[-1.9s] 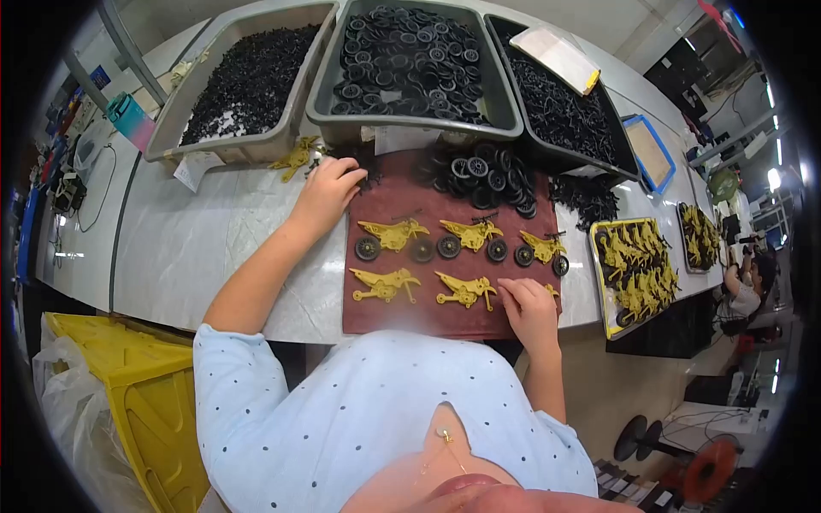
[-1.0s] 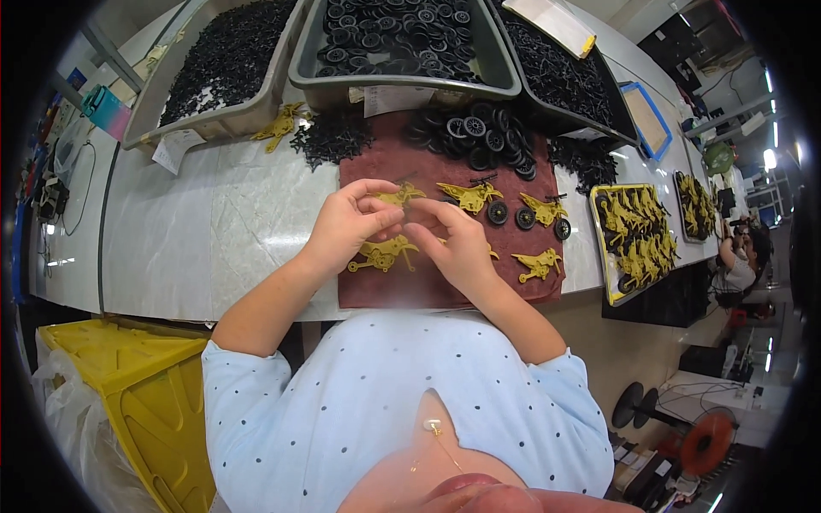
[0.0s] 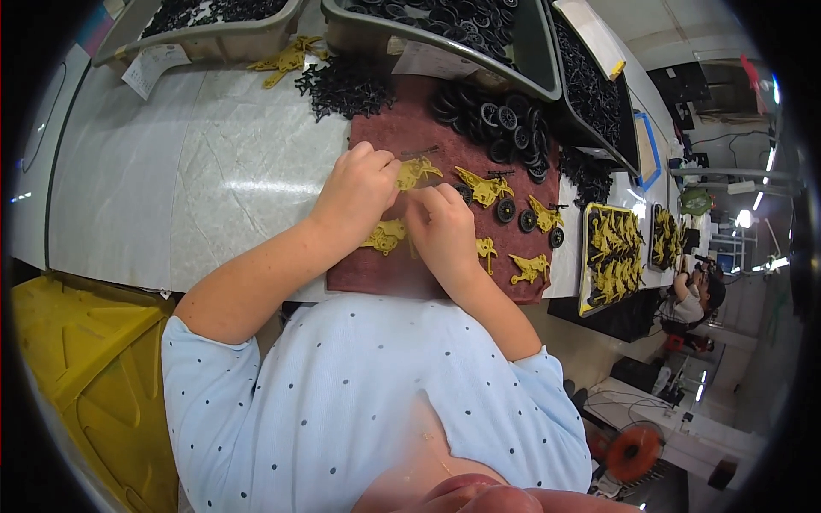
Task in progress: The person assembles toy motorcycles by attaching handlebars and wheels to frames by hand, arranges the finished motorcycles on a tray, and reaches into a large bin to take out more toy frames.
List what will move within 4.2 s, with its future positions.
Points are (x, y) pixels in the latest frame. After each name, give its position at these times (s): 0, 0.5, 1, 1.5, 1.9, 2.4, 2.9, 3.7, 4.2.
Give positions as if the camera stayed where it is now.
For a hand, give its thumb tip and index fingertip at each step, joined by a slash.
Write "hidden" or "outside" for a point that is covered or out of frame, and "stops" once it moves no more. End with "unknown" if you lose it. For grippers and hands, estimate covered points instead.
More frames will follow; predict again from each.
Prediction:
right hand: (414, 206)/(412, 196) (408, 204)/(412, 204) (408, 204)/(413, 196) (418, 208)/(417, 190) (422, 204)/(422, 192) (423, 201)/(427, 194) (414, 201)/(425, 202) (424, 204)/(430, 196) (431, 202)/(418, 184)

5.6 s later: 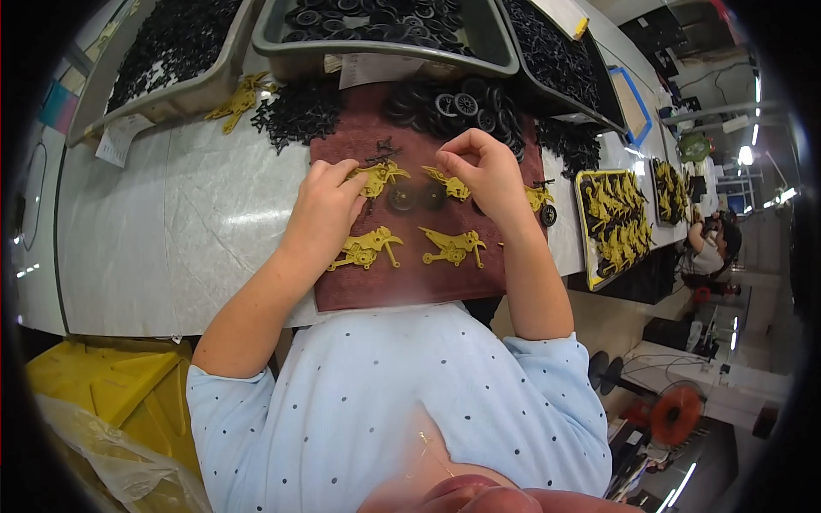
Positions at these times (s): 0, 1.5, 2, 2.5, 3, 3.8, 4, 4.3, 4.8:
left hand: (359, 200)/(366, 175) (443, 198)/(449, 174) (450, 199)/(450, 189) (455, 196)/(452, 189) (455, 193)/(456, 191) (448, 194)/(451, 186) (447, 199)/(449, 179) (458, 194)/(469, 173) (511, 209)/(514, 197)
right hand: (442, 157)/(447, 154) (467, 207)/(469, 196) (464, 209)/(466, 201) (475, 208)/(477, 203) (481, 191)/(483, 189) (385, 108)/(396, 110) (508, 140)/(512, 140) (546, 215)/(547, 207) (531, 219)/(534, 211)

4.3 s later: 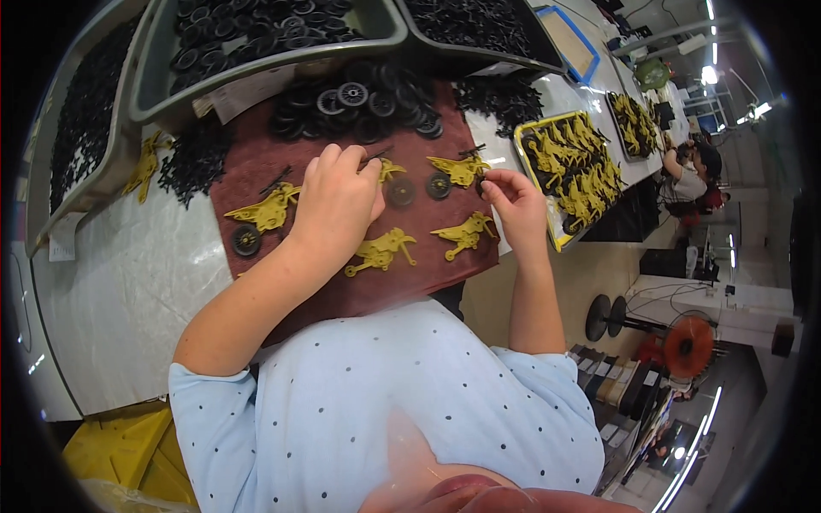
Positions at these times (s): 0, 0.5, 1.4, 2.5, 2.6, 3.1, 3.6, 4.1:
yellow motorcycle frame half: (466, 232) (466, 232) (466, 232) (466, 232) (466, 232) (464, 233) (471, 176) (462, 177)
left hand: (370, 192)/(375, 167) (446, 187)/(445, 173) (452, 184)/(447, 174) (453, 183)/(448, 174) (451, 185)/(448, 174) (443, 177)/(450, 159) (442, 164)/(446, 149) (443, 194)/(455, 163)
right hand: (484, 185)/(484, 175) (470, 192)/(471, 183) (464, 192)/(466, 188) (474, 195)/(474, 185) (485, 200)/(483, 186) (480, 238)/(476, 212) (486, 181)/(485, 159) (472, 180)/(466, 161)

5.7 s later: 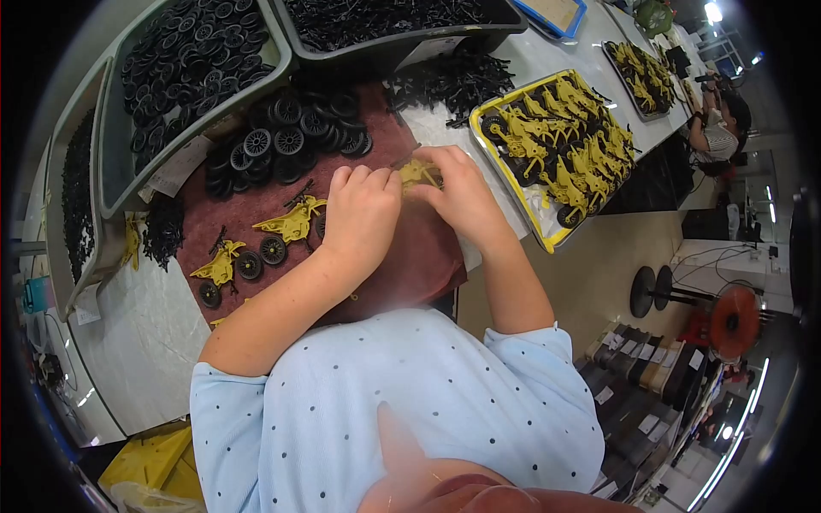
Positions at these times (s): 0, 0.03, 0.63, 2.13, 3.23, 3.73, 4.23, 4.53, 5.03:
yellow toy motorcycle with black wheels: (416, 172) (415, 172) (412, 169) (405, 171) (407, 173) (402, 174) (397, 189) (376, 207) (360, 251)
yellow motorcycle frame half: (413, 176) (413, 176) (409, 173) (401, 176) (404, 175) (397, 177) (389, 192) (367, 212) (347, 256)
left hand: (389, 197)/(392, 183) (389, 197)/(392, 183) (390, 202)/(394, 179) (389, 192)/(389, 183) (400, 200)/(389, 186) (385, 173)/(382, 175) (371, 198)/(386, 197) (352, 229)/(360, 202) (358, 272)/(350, 217)
right hand: (415, 188)/(421, 154) (415, 188)/(421, 155) (403, 184)/(425, 158) (397, 190)/(421, 172) (407, 183)/(420, 162) (410, 170)/(426, 152) (391, 211)/(390, 187) (379, 238)/(394, 204) (357, 275)/(369, 238)

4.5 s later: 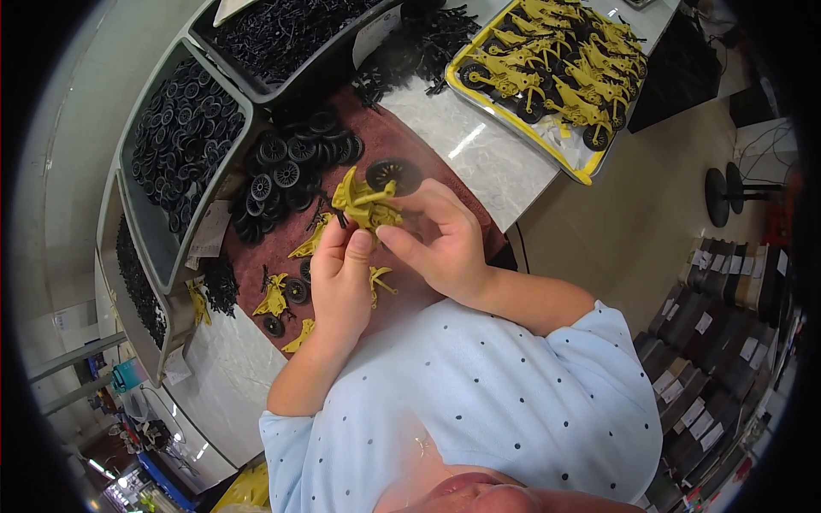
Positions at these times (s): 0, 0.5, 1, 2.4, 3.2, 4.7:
yellow toy motorcycle with black wheels: (367, 206) (350, 255) (350, 272) (391, 245) (386, 242) (373, 251)
yellow motorcycle frame half: (369, 212) (350, 261) (351, 280) (393, 250) (388, 245) (373, 254)
left hand: (361, 232)/(365, 204) (360, 273)/(347, 223) (360, 296)/(347, 247) (395, 252)/(381, 229) (387, 237)/(400, 236) (385, 241)/(373, 220)
right hand: (384, 233)/(387, 195) (372, 274)/(369, 237) (375, 287)/(371, 256) (411, 254)/(409, 207) (421, 283)/(444, 203) (434, 229)/(425, 194)

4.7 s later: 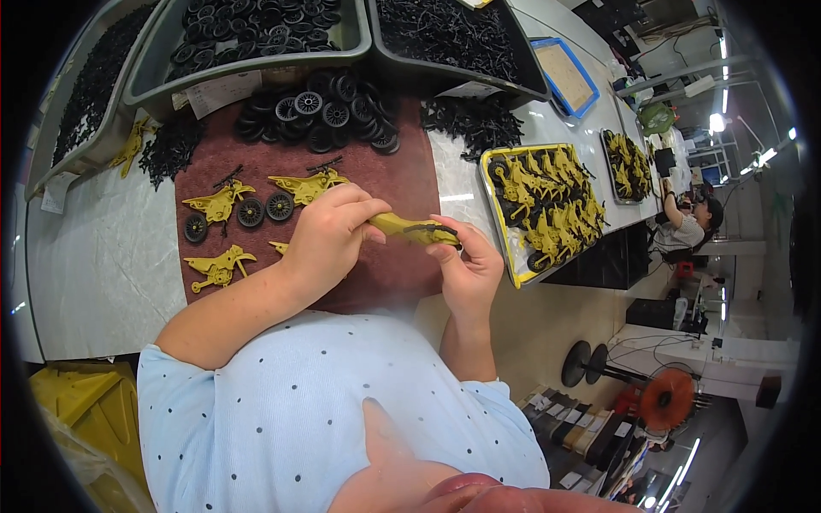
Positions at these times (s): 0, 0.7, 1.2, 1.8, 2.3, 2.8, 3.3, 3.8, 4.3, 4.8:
yellow toy motorcycle with black wheels: (404, 228) (397, 230) (406, 232) (411, 211) (416, 203) stops
yellow motorcycle frame half: (402, 231) (397, 234) (406, 235) (411, 212) (416, 205) stops
yellow motorcycle frame half: (281, 249) (281, 249) (298, 254) (317, 259) (315, 248) (318, 192) (318, 189) stops
left hand: (376, 229)/(388, 207) (381, 241)/(381, 216) (383, 232)/(375, 222) (300, 281)/(308, 236) (294, 272)/(302, 237) (301, 212)/(309, 182) (301, 207)/(308, 177) (299, 209)/(307, 177) (302, 208)/(303, 189) (306, 206)/(303, 194)
right hand: (422, 247)/(434, 219) (432, 222)/(442, 210) (450, 211)/(458, 191) (427, 191)/(442, 171) (340, 256)/(340, 227) (342, 199)/(346, 176) (334, 197)/(342, 170) (334, 188)/(339, 164) (321, 193)/(340, 166) (316, 203)/(345, 171)

